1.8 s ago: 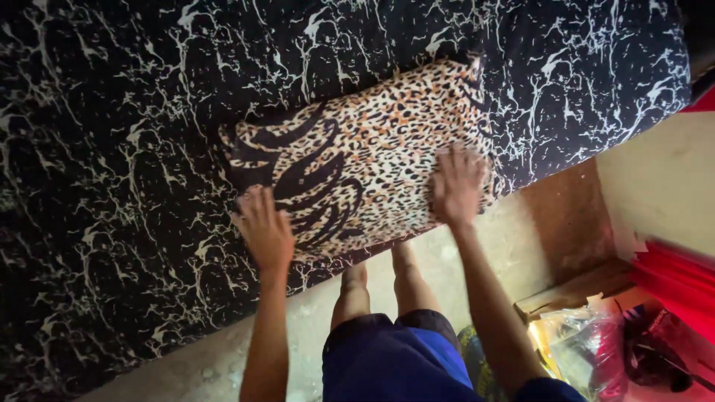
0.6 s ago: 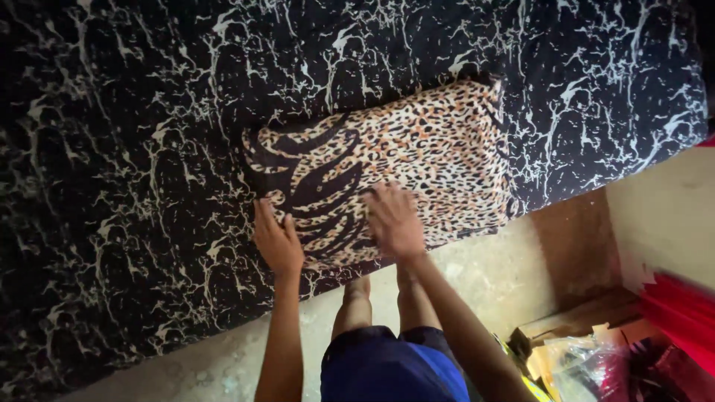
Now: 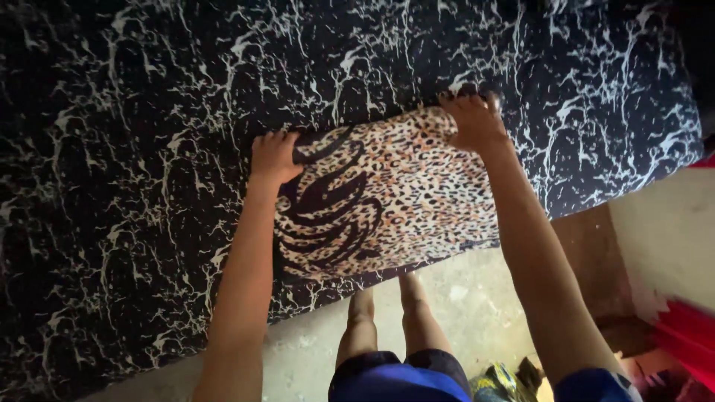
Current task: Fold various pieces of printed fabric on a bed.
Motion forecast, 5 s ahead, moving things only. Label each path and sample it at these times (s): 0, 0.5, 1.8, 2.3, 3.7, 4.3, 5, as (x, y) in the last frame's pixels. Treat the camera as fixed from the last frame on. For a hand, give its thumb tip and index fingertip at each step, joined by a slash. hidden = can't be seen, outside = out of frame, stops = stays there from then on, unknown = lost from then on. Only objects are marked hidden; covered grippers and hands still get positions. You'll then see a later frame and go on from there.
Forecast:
folded leopard-print blanket: (385, 192) (376, 109) (367, 204) (367, 204) (435, 175) (412, 159) (410, 162)
left hand: (301, 164)/(294, 131) (251, 117)/(235, 84) (312, 236)/(296, 218) (275, 230)/(252, 211) (367, 256)/(361, 255) (355, 240)/(331, 239) (356, 222)/(336, 215)
right hand: (447, 140)/(440, 99) (497, 67)/(509, 59) (356, 228)/(354, 202) (482, 206)/(500, 188) (510, 118)/(517, 100) outside outside

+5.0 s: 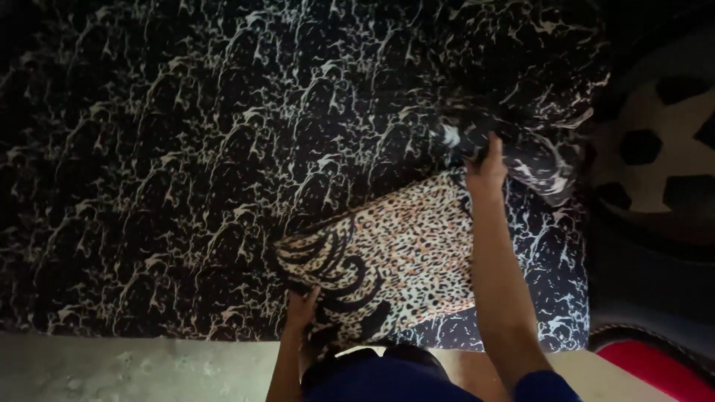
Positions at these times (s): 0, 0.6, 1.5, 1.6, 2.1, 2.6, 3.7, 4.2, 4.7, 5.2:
folded leopard-print blanket: (385, 259) (400, 276) (393, 283) (396, 277) (400, 264) (438, 271) (452, 360) (556, 297) (464, 252) (435, 245)
black marble-print pillow: (520, 151) (374, 170) (236, 182) stops
long black marble-print bolster: (525, 67) (363, 86) (229, 96) stops
left hand: (319, 286)/(304, 271) (339, 299)/(327, 283) (298, 278)/(289, 261) (296, 252)/(287, 237) (367, 229)/(354, 201) (352, 268)/(343, 256) (345, 339)/(345, 297) (448, 295)/(450, 249) (408, 311)/(394, 298) (394, 331)/(389, 320)
right hand: (498, 137)/(488, 132) (289, 145)/(295, 141) (399, 298)/(403, 291) (444, 313)/(456, 313) (448, 285)/(462, 284) (486, 279)/(506, 267) (510, 370)/(511, 333) (636, 324)/(636, 286) (493, 311)/(503, 320) (491, 297)/(504, 300)

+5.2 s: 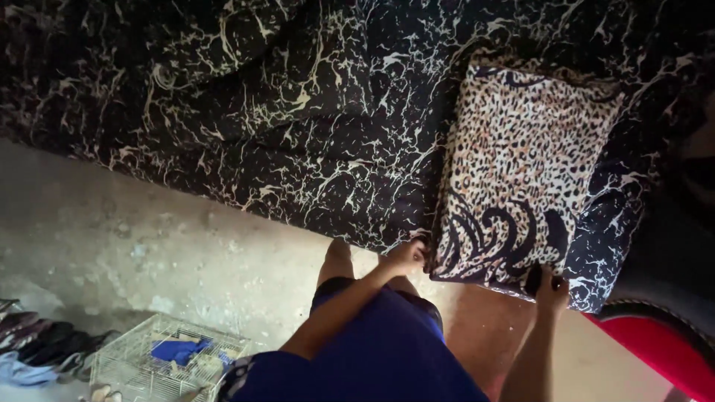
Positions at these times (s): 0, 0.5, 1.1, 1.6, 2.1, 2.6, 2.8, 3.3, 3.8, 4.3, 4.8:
folded leopard-print blanket: (520, 179) (546, 176) stops
black marble-print pillow: (290, 89) (290, 89) (290, 89) (290, 89) (290, 89) (290, 89) (290, 89) (318, 8) (324, 7) (363, 31) (331, 14)
long black marble-print bolster: (235, 28) (235, 28) (235, 28) (235, 28) (235, 28) (235, 28) (235, 28) outside outside stops
left hand: (429, 262)/(427, 251) (353, 232)/(351, 241) (294, 208)/(300, 213) (223, 134)/(219, 132) (270, 3)/outside (266, 44)/(259, 48) (255, 32)/(260, 36) outside outside (270, 119)/(276, 119) outside
right hand: (543, 265)/(554, 274) (467, 284)/(452, 276) (393, 241)/(388, 248) (382, 228)/(381, 229) (332, 197)/(332, 192) (357, 184)/(355, 179) (351, 168)/(352, 161) (344, 103)/(341, 108) (396, 71)/(419, 97) (434, 7)/(474, 10) outside

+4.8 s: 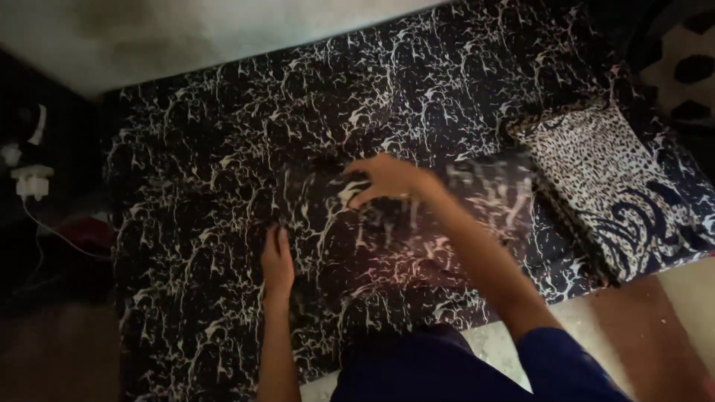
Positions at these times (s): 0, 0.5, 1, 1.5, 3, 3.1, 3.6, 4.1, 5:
black marble-print pillow: (408, 229) (411, 238) (392, 248) (417, 192) (389, 188) (386, 185) (381, 185) (385, 172) (377, 184)
left hand: (284, 233)/(272, 224) (363, 237)/(348, 219) (306, 220)/(280, 230) (304, 232)/(266, 213) (368, 177)/(356, 161) (368, 174)/(355, 157) (375, 200)/(368, 185) (332, 171)/(318, 152) (331, 173)/(322, 170)
right hand: (353, 205)/(344, 176) (417, 230)/(424, 208) (463, 194)/(486, 206) (531, 193)/(537, 179) (393, 171)/(397, 146) (390, 172)/(394, 145) (374, 194)/(375, 172) (421, 146)/(429, 123) (397, 160)/(400, 136)

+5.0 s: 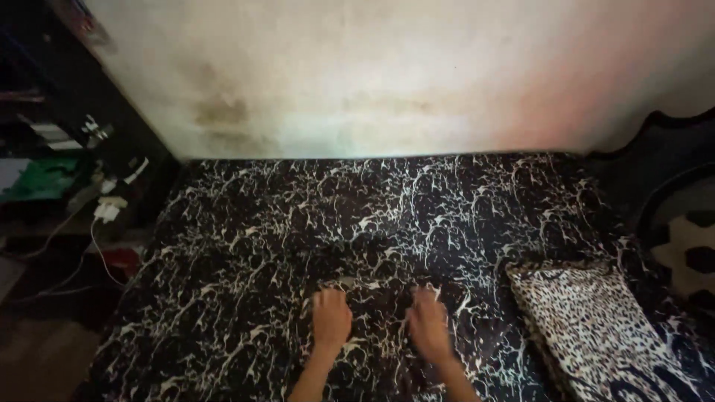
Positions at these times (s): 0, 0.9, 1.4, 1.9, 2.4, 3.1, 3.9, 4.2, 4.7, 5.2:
black marble-print pillow: (385, 329) (399, 332) (402, 343) (401, 356) (398, 367) (389, 364) (398, 330) (399, 342) (403, 345) (393, 346)
left hand: (344, 305)/(337, 299) (347, 329)/(337, 305) (358, 349)/(344, 328) (365, 374)/(354, 347) (307, 375)/(288, 368) (305, 345)/(291, 339) (376, 347)/(370, 322) (379, 367)/(377, 343) (381, 373)/(380, 349) (324, 353)/(313, 335)
right hand: (410, 310)/(418, 287) (455, 316)/(470, 301) (411, 347)/(421, 317) (469, 357)/(475, 343) (484, 383)/(483, 374) (477, 330)/(477, 325) (398, 335)/(403, 308) (398, 356)/(404, 328) (401, 361)/(408, 333) (463, 352)/(469, 330)

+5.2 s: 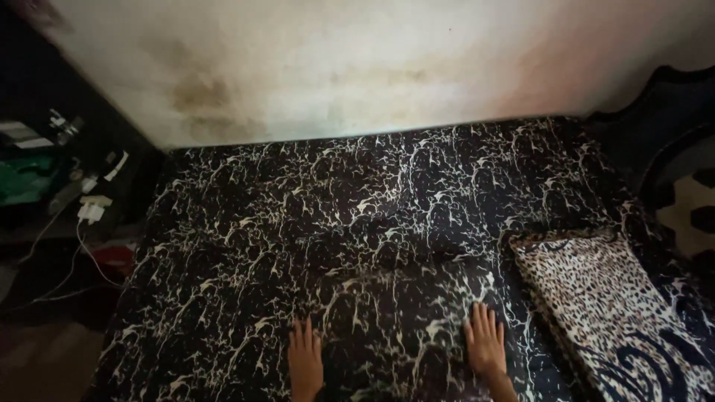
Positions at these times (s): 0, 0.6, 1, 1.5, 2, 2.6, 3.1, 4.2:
left hand: (323, 333)/(311, 316) (374, 352)/(367, 329) (371, 320)/(365, 297) (355, 326)/(343, 304) (325, 332)/(313, 314) (335, 352)/(316, 331) (376, 363)/(365, 334) (359, 397)/(353, 367)
right hand: (463, 324)/(469, 302) (388, 351)/(398, 324) (381, 316)/(388, 290) (388, 327)/(398, 301) (345, 340)/(350, 312) (357, 357)/(361, 326) (386, 354)/(394, 325) (450, 385)/(464, 352)

